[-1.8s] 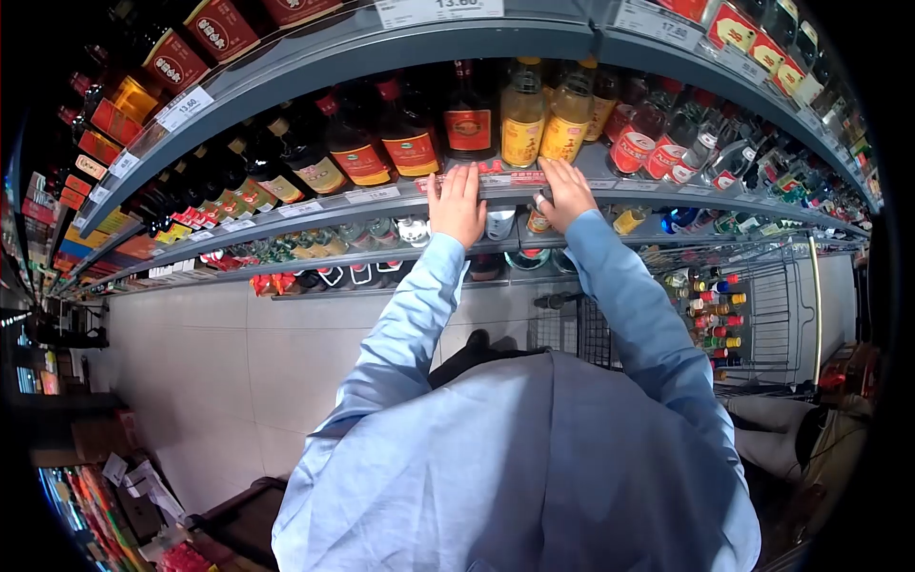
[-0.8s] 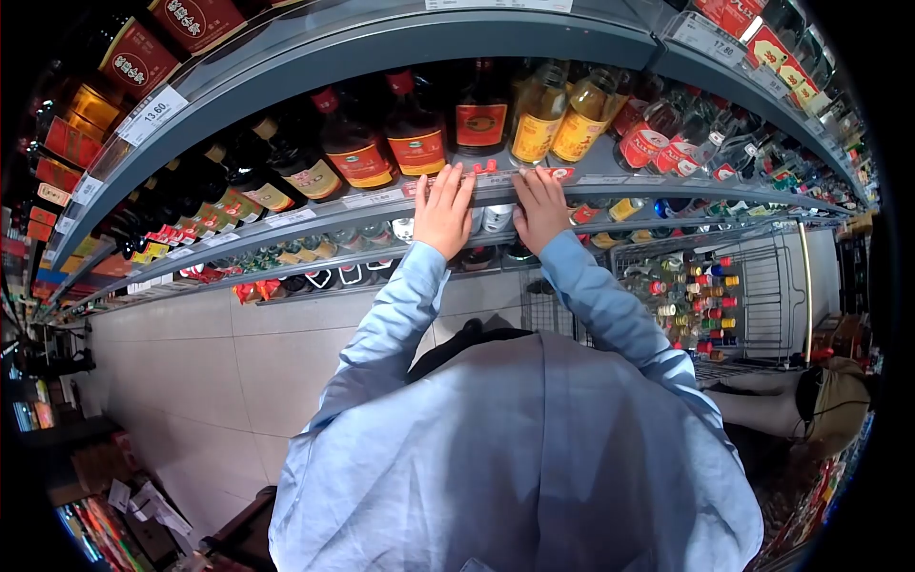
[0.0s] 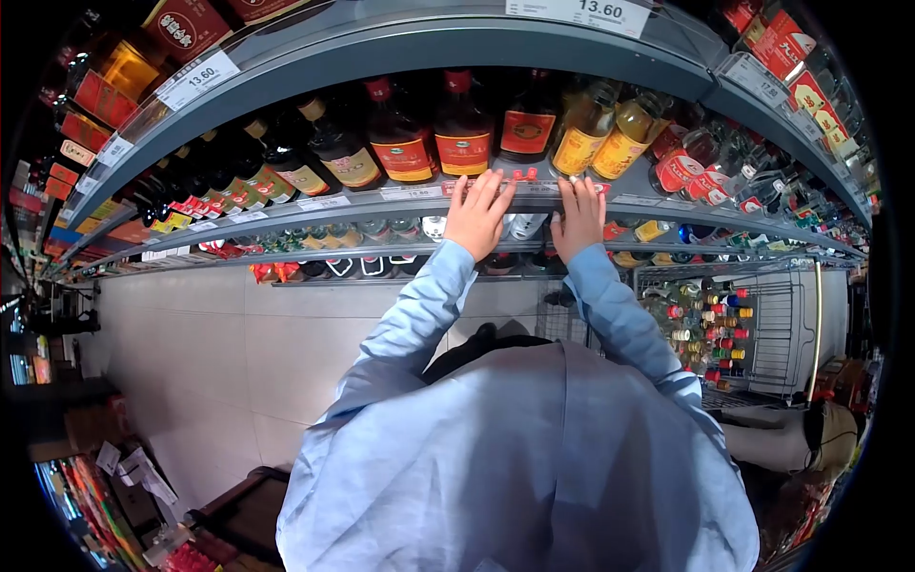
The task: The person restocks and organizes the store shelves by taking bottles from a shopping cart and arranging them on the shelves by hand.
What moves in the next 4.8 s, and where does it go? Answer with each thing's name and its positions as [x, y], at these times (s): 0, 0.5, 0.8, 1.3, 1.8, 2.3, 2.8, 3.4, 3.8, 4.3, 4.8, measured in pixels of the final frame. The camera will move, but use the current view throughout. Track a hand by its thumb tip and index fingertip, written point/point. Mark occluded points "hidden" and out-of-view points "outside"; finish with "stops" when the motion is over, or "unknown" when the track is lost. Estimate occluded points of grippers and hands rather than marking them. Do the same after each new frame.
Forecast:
wire shopping cart: [703, 329] [703, 329] [703, 329] [703, 329] [716, 343] [716, 334] [714, 341] [715, 341] [719, 334] [723, 334] [728, 334]
clear bottle with white red-star label and white cap: hidden hidden hidden hidden hidden [675, 338] [675, 338] [666, 333] [661, 330] stops
left hand: [500, 215]/[512, 183] [462, 209]/[459, 173] [459, 210]/[457, 175] [511, 256]/[521, 227] [617, 330]/[623, 321] [638, 371]/[634, 342] [628, 385]/[621, 361] [630, 372]/[619, 365] [634, 362]/[622, 364] stops
right hand: [561, 216]/[564, 181] [557, 216]/[558, 180] [556, 218]/[554, 180] [586, 258]/[587, 245] [662, 331]/[655, 336] [665, 367]/[661, 360] [636, 380]/[627, 368] [675, 341]/[687, 318] [665, 337]/[667, 325] [659, 335]/[664, 324] [655, 335]/[658, 329]

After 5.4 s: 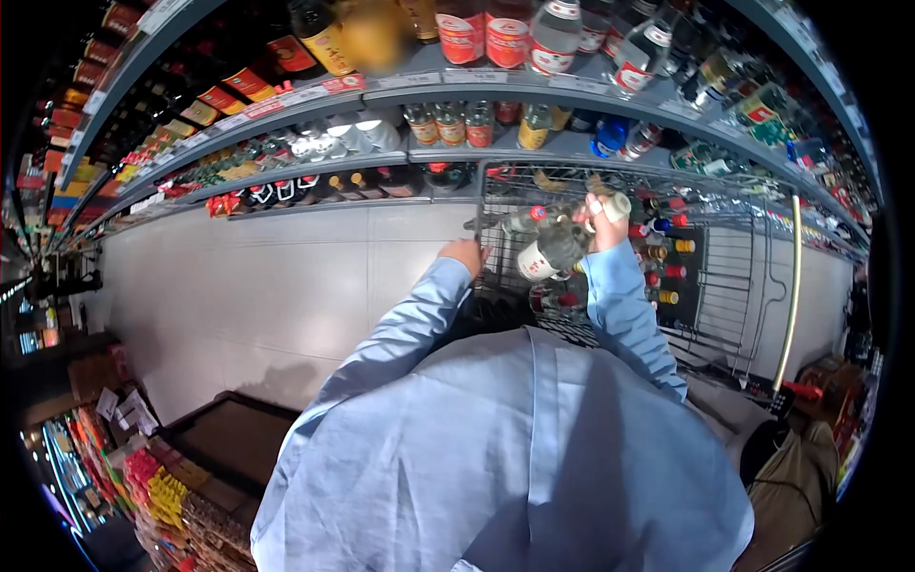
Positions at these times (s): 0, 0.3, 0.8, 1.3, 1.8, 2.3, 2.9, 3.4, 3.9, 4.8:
wire shopping cart: [622, 269] [655, 246] stops
clear bottle with white red-star label and white cap: [560, 246] [577, 253] [592, 231] [580, 233] [622, 246] hidden hidden hidden hidden hidden
left hand: [490, 250]/[475, 251] [534, 271]/[566, 241] [559, 255]/[586, 246] [553, 265]/[565, 235] [584, 249]/[601, 228] unknown
right hand: [586, 196]/[589, 202] [655, 159]/[647, 187] [657, 136]/[655, 135] [641, 134]/[641, 128] [701, 150]/[697, 144] unknown

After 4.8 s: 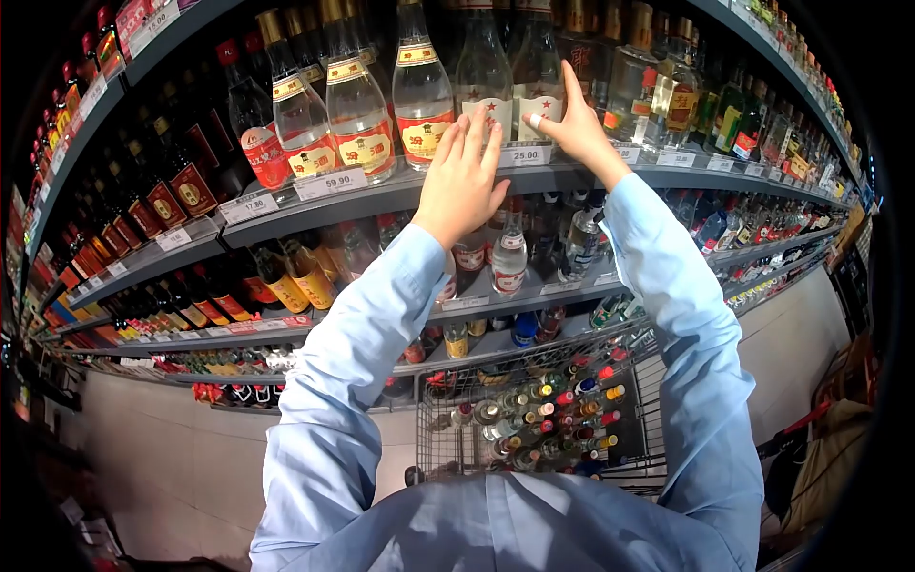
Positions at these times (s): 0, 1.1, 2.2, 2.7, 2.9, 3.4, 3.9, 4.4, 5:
clear bottle with white red-star label and white cap: [539, 83] [539, 83] [548, 84] [546, 86] [546, 87] [535, 93] [535, 103] [535, 113] [535, 113]
right hand: [528, 117]/[568, 63] [565, 46]/[534, 60] [536, 20]/[523, 34] [540, 27]/[523, 40] [557, 28]/[536, 33] [527, 68]/[555, 51] [493, 385]/[493, 360] [461, 422]/[456, 407] [451, 416]/[459, 409]

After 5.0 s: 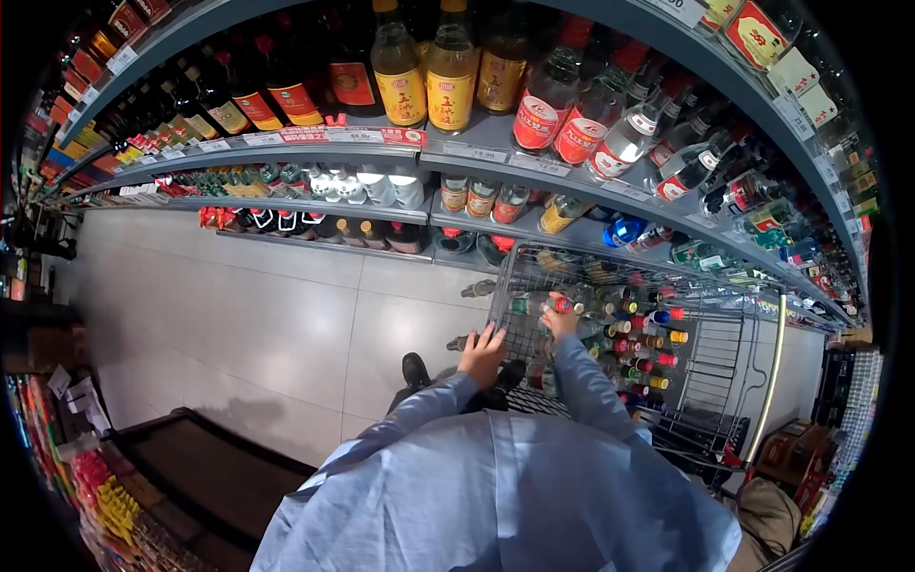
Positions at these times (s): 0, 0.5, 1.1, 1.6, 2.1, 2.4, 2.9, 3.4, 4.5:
wire shopping cart: [629, 336] [629, 336] [629, 336] [629, 336] [629, 336] [629, 336] [629, 336] [596, 332] [625, 340]
clear bottle with green label and red cap: [540, 303] [536, 314] [509, 376] [532, 389] [546, 385] [551, 356] [533, 338] [518, 322] [564, 323]
left hand: [495, 363]/[504, 347] [471, 363]/[481, 340] [501, 420]/[507, 351] [514, 433]/[532, 387] [527, 385]/[549, 380] [531, 396]/[536, 342] [497, 347]/[501, 296] [452, 339]/[446, 302] [514, 314]/[500, 318]
right hand: [542, 303]/[550, 296] [540, 299]/[549, 298] [558, 286]/[550, 286] [595, 288]/[581, 282] [615, 288]/[602, 283] [606, 317]/[594, 311] [531, 344]/[532, 334] [516, 323]/[519, 313] [560, 320]/[570, 305]

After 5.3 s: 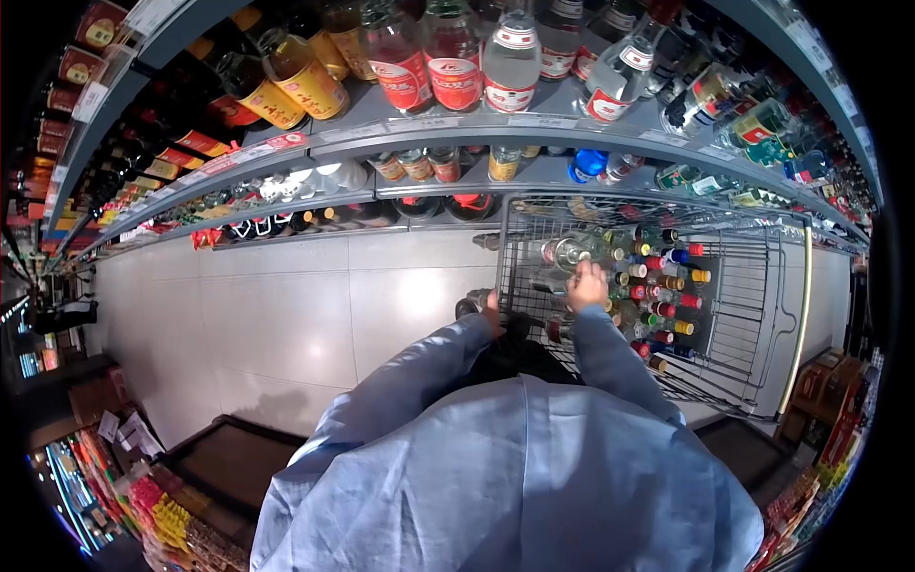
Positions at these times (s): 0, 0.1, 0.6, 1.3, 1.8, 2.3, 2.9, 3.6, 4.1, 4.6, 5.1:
wire shopping cart: [643, 293] [649, 294] [654, 290] [669, 278] stops
clear bottle with red label and gold cap: [570, 255] [570, 255] [587, 260] [673, 253] [679, 277] [630, 301] [611, 314] [643, 325] [704, 339] [685, 339] [695, 338]
left hand: [499, 330]/[488, 291] [512, 330]/[498, 287] [569, 282]/[559, 277] [655, 291]/[641, 235] [651, 340]/[652, 250] [600, 358]/[597, 272] [582, 363]/[580, 281] [626, 371]/[626, 301] [539, 229]/[605, 244] [618, 269]/[661, 291] [635, 270]/[671, 291]
right hand: [576, 278]/[581, 269] [579, 270]/[587, 255] [591, 261]/[593, 247] [717, 214]/[715, 214] [719, 229]/[714, 225] [672, 248]/[669, 246] [657, 245]/[645, 253] [686, 275]/[668, 277] [777, 304]/[770, 302] [752, 307]/[746, 307] [757, 307]/[752, 313]

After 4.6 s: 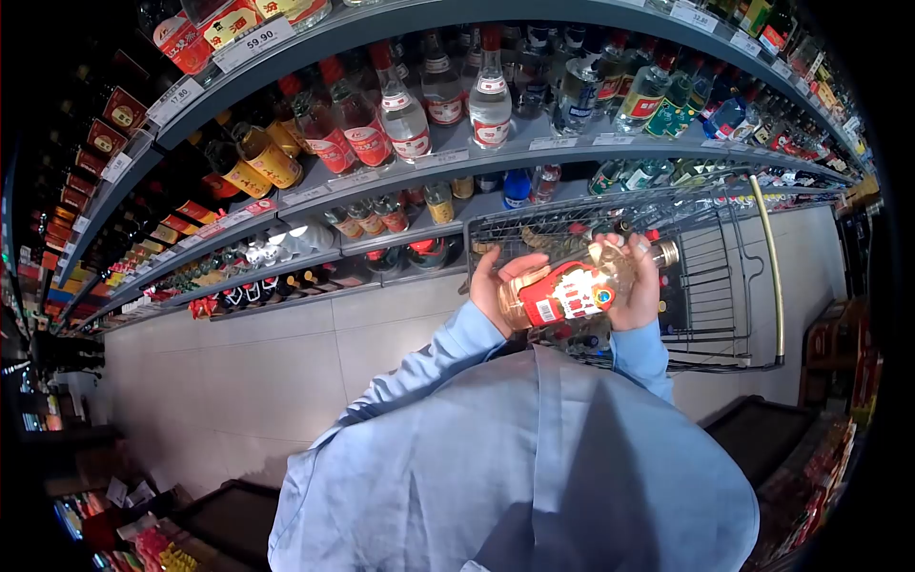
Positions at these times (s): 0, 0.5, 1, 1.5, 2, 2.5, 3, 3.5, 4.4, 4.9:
clear bottle with red label and gold cap: [575, 289] [582, 284] [577, 291] [589, 290] [592, 291] [601, 291] [615, 284] [563, 292] [531, 323] [523, 334]
left hand: [498, 248]/[545, 257] [506, 242]/[551, 254] [518, 254]/[554, 265] [531, 256]/[563, 268] [535, 261]/[561, 267] [550, 266]/[564, 275] [564, 261]/[571, 274] [513, 272]/[528, 282] [519, 351]/[526, 309] [521, 346]/[513, 317]
right hand: [635, 240]/[631, 243] [640, 237]/[637, 245] [639, 250]/[637, 248] [644, 250]/[640, 252] [653, 252]/[646, 250] [657, 254]/[648, 249] [663, 248]/[657, 246] [610, 245]/[603, 246] [523, 320]/[525, 312] [519, 340]/[517, 326]

